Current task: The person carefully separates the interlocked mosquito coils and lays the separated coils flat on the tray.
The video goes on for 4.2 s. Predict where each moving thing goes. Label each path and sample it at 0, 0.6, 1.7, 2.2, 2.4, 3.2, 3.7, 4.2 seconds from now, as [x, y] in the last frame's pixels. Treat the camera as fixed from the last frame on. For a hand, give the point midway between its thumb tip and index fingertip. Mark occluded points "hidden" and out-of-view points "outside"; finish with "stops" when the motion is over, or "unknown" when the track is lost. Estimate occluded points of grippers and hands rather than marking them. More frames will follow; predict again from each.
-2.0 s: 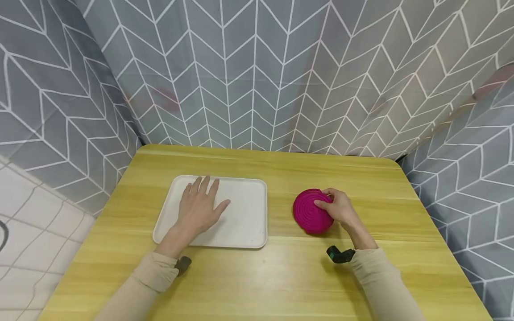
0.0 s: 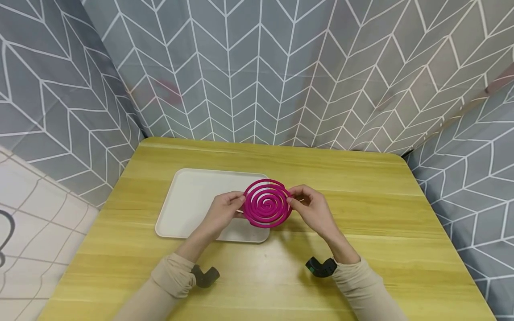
right hand: [285, 198] [281, 203] stops

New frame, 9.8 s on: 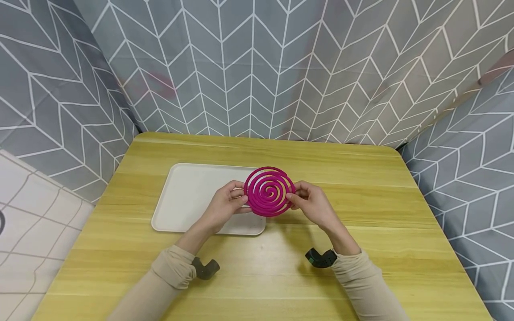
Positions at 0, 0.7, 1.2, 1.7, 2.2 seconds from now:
magenta spiral mosquito coil: [270, 191] [271, 192] [272, 194] [272, 194] [284, 184]
magenta spiral mosquito coil: [267, 193] [268, 193] [268, 193] [266, 192] [242, 188]
left hand: [247, 194] [248, 194] [248, 194] [246, 194] [223, 190]
right hand: [285, 195] [285, 195] [285, 195] [284, 195] [296, 189]

